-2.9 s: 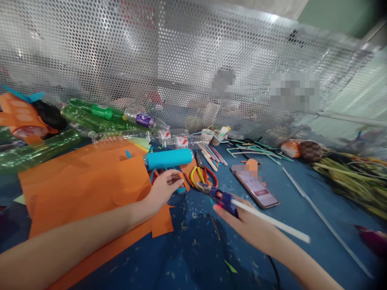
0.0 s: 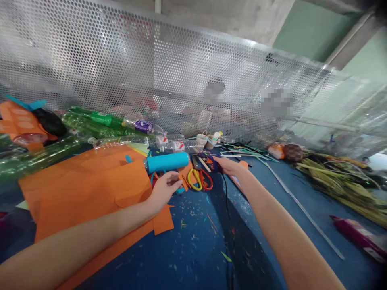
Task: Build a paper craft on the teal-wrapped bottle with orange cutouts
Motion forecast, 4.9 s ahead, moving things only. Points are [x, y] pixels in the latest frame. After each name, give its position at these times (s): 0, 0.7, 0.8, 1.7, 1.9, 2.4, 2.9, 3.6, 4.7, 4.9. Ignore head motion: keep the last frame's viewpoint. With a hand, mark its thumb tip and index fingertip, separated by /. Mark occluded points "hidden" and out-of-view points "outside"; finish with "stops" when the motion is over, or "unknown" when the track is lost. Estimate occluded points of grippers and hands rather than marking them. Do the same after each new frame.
narrow orange paper strip: [184, 184] [185, 184] [185, 184] [189, 188] [189, 187] [189, 185] [190, 186] [193, 189] [192, 185] [191, 188]
left hand: [183, 181]/[181, 177] [184, 181]/[181, 177] [184, 181]/[181, 177] [189, 185]/[185, 181] [190, 186]/[186, 182] [190, 186]/[188, 183] [191, 187]/[189, 185] [191, 190]/[192, 189] [190, 187]/[192, 184] [190, 189]/[192, 191]

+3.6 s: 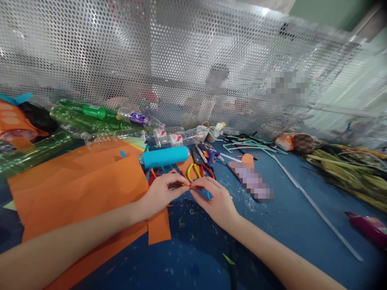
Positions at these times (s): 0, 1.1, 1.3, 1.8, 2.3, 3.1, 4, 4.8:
narrow orange paper strip: [191, 186] [189, 182] [189, 186] [189, 183] [189, 181] [190, 178] [189, 182] [178, 164]
left hand: [189, 188]/[190, 187] [187, 184]/[190, 181] [188, 186]/[190, 189] [187, 184]/[187, 185] [184, 180]/[185, 181] [184, 177]/[186, 171] [186, 179]/[186, 175] [173, 163]/[178, 166]
right hand: [194, 190]/[191, 188] [196, 186]/[193, 186] [194, 191]/[190, 190] [196, 187]/[193, 187] [197, 184]/[195, 185] [196, 181]/[195, 182] [194, 188]/[191, 187] [207, 175]/[205, 173]

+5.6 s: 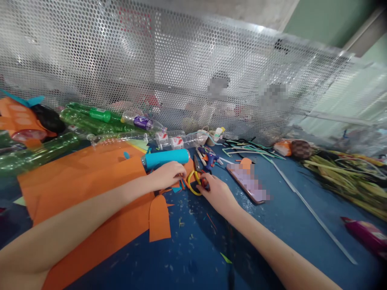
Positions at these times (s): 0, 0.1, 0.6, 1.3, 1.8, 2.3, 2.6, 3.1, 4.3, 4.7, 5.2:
narrow orange paper strip: [183, 182] [183, 183] [184, 184] [185, 187] [185, 186] [187, 182] [186, 185] [184, 179] [183, 163] [185, 165] [186, 168]
scissors with yellow and red handles: [198, 177] [199, 177] [199, 177] [198, 174] [198, 174] [198, 174] [198, 174] [198, 177] [217, 197] [206, 196] [202, 194]
left hand: [183, 177]/[185, 181] [183, 178]/[184, 182] [181, 176]/[184, 180] [181, 185]/[183, 184] [180, 187]/[183, 185] [181, 184]/[182, 180] [183, 189]/[185, 185] [179, 183]/[180, 181] [178, 167]/[180, 166] [180, 169]/[181, 168] [181, 173]/[182, 171]
right hand: [200, 186]/[200, 180] [200, 186]/[200, 181] [200, 183]/[199, 179] [194, 186]/[193, 185] [193, 187]/[192, 185] [199, 178]/[194, 179] [194, 187]/[191, 184] [197, 183]/[203, 183] [216, 207]/[206, 205] [200, 211]/[198, 204] [197, 207]/[200, 207]

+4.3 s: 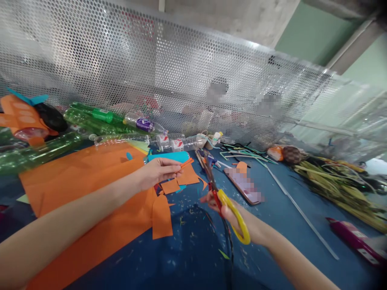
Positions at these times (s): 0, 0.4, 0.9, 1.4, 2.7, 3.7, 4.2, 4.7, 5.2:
narrow orange paper strip: [186, 164] [188, 166] [189, 169] [188, 173] [182, 182] [196, 173] [189, 179] [188, 182] [190, 178]
scissors with yellow and red handles: [218, 196] [209, 194] [205, 193] [203, 197] [196, 178] stops
orange paper cutout with rounded end: [161, 217] [161, 217] [161, 217] [161, 217] [161, 217] [180, 185] [180, 194] [183, 199] [184, 195]
left hand: [182, 168]/[183, 167] [184, 170]/[184, 168] [185, 173]/[185, 172] [184, 175]/[184, 174] [177, 186]/[181, 183] [183, 183]/[183, 178] [188, 183]/[189, 184] [188, 185]/[188, 186] [185, 178]/[186, 181]
right hand: [217, 205]/[207, 203] [203, 209]/[200, 202] [200, 205]/[202, 205] [197, 207]/[207, 213] [187, 184]/[184, 185] [199, 177]/[199, 176] [196, 184]/[195, 183] [194, 187]/[192, 185] [197, 182]/[192, 180]

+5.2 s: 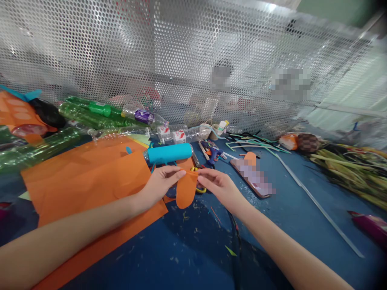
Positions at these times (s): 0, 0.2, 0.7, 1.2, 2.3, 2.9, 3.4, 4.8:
dark blue hot glue gun: [214, 152] [214, 152] [214, 152] [214, 152] [231, 151] [209, 179] [208, 189] [212, 191]
narrow orange paper strip: [192, 172] [193, 174] [191, 177] [201, 174] hidden hidden hidden hidden
orange paper cutout with rounded end: [186, 190] [189, 193] [188, 195] [185, 218] [185, 220] [187, 218] stops
left hand: [186, 172]/[187, 175] [187, 174]/[189, 175] [188, 179]/[191, 177] [182, 202]/[184, 204] [181, 206]/[185, 206] [179, 221]/[187, 215] [181, 227]/[189, 222] [180, 227]/[188, 222]
right hand: [199, 177]/[194, 174] [198, 179]/[195, 177] [197, 180]/[195, 179] [202, 175]/[203, 178] [224, 152]/[226, 154] [206, 191]/[206, 194] [206, 202]/[201, 197] [212, 204]/[212, 203]

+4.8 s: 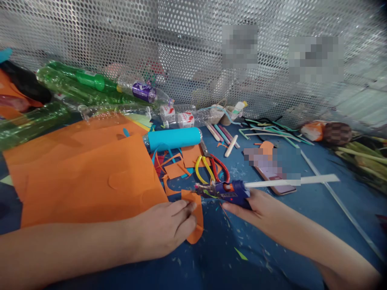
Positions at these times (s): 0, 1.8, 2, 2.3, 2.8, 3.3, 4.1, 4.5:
dark blue hot glue gun: [229, 192] hidden [235, 134] [234, 141] [228, 150] stops
narrow orange paper strip: hidden hidden hidden hidden hidden hidden [203, 188] [193, 196]
left hand: [184, 226]/[193, 219] [181, 224]/[195, 215] [180, 222]/[194, 215] [179, 223]/[194, 216] [181, 223]/[195, 217] [186, 214]/[194, 210] [193, 242]/[202, 221] [196, 252]/[198, 230]

